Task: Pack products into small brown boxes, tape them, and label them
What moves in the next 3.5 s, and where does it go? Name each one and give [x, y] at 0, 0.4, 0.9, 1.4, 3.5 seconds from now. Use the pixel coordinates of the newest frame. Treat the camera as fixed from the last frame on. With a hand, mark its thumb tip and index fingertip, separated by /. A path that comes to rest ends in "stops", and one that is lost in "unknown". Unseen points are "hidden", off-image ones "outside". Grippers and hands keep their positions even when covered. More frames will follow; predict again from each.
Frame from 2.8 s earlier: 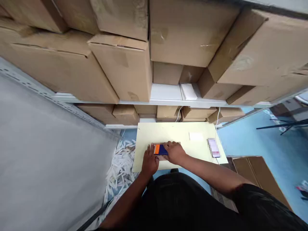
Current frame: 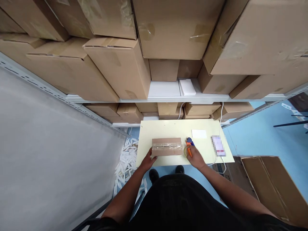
small brown cardboard box: [167, 147] [167, 139] [168, 136] stops
blue and orange tape dispenser: [189, 147] [192, 144] [190, 146] [195, 146] [180, 158]
left hand: [157, 157]/[154, 147] [157, 143]/[156, 145] [156, 144]/[157, 144] [189, 135]/[187, 143] [164, 138]/[160, 130]
right hand: [187, 155]/[187, 145] [178, 135]/[179, 137] [191, 150]/[195, 149] [198, 150]/[199, 143] [177, 155]/[177, 153]

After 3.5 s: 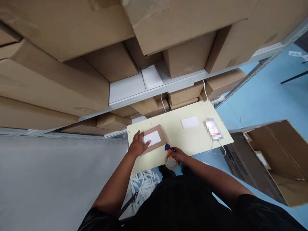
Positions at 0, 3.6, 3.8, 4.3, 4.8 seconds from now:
blue and orange tape dispenser: [171, 157] [171, 141] [168, 138] [173, 161] [167, 166]
left hand: [149, 141]/[143, 133] [157, 155]/[153, 141] [154, 149]/[150, 137] stops
right hand: [168, 154]/[169, 151] [169, 143]/[168, 138] [167, 139]/[167, 136] [172, 160]/[171, 151] [165, 167]/[162, 161]

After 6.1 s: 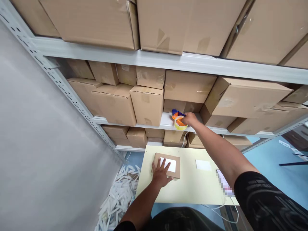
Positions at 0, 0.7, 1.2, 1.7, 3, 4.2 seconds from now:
left hand: [172, 179]/[170, 163] [155, 173]/[153, 169] [158, 182]/[155, 171] [158, 179]/[156, 168] [186, 183]/[186, 183] [200, 163]/[201, 165]
right hand: [181, 121]/[182, 119] [180, 185]/[179, 176] [183, 180]/[182, 172] [179, 175]/[181, 166] [199, 191]/[198, 190] [211, 185]/[208, 185]

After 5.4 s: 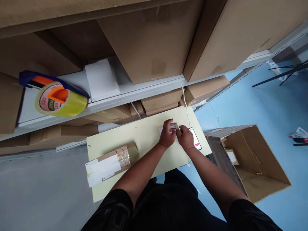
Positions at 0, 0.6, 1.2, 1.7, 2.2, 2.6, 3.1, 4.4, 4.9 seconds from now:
white adhesive shipping label: [173, 127] [181, 131] [198, 144] [148, 156] [91, 212] outside outside outside outside
left hand: [173, 130]/[173, 119] [173, 134]/[177, 126] [174, 131]/[177, 136] [117, 188]/[125, 182] outside unknown
right hand: [178, 130]/[178, 129] [186, 132]/[187, 139] [199, 147]/[194, 142] [142, 185]/[149, 149] outside unknown

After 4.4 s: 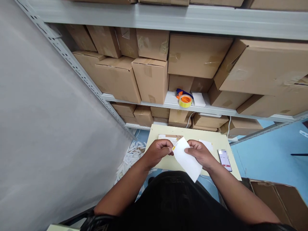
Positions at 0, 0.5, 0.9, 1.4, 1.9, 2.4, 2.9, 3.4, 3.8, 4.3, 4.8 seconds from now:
white adhesive shipping label: [187, 159] [171, 154] [163, 151] [162, 150] [168, 141] [168, 137] [168, 143] [172, 151] [169, 149] [171, 145] [171, 142]
white label backing paper: hidden hidden hidden hidden [168, 149] [129, 162] hidden hidden hidden hidden hidden
left hand: [172, 150]/[173, 152] [171, 147]/[172, 149] [161, 146]/[162, 149] [160, 145]/[162, 148] [161, 146]/[163, 148] [125, 162]/[126, 166] [154, 145]/[156, 151] [165, 151]/[162, 154] [163, 148]/[161, 151] [163, 141]/[160, 147] [165, 139]/[163, 142]
right hand: [184, 149]/[185, 150] [172, 148]/[172, 150] [163, 148]/[160, 148] [163, 145]/[159, 147] [175, 136]/[174, 141] [175, 132]/[173, 136] [172, 143]/[169, 143] [181, 150]/[182, 147] [179, 147]/[179, 150] [180, 143]/[181, 149] [179, 140]/[180, 141]

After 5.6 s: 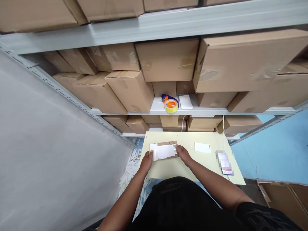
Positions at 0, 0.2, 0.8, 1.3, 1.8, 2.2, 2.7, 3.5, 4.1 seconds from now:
small brown cardboard box: [164, 151] [165, 146] [220, 152] outside outside outside outside hidden hidden
white adhesive shipping label: [165, 151] [166, 146] [223, 156] outside outside outside outside hidden hidden
left hand: [152, 150]/[154, 152] [153, 148]/[154, 147] [203, 147]/[202, 141] outside outside outside outside/[299, 189] outside outside
right hand: [177, 144]/[174, 149] [183, 140]/[179, 142] [262, 169]/[243, 163] outside outside outside outside outside/[234, 227] outside

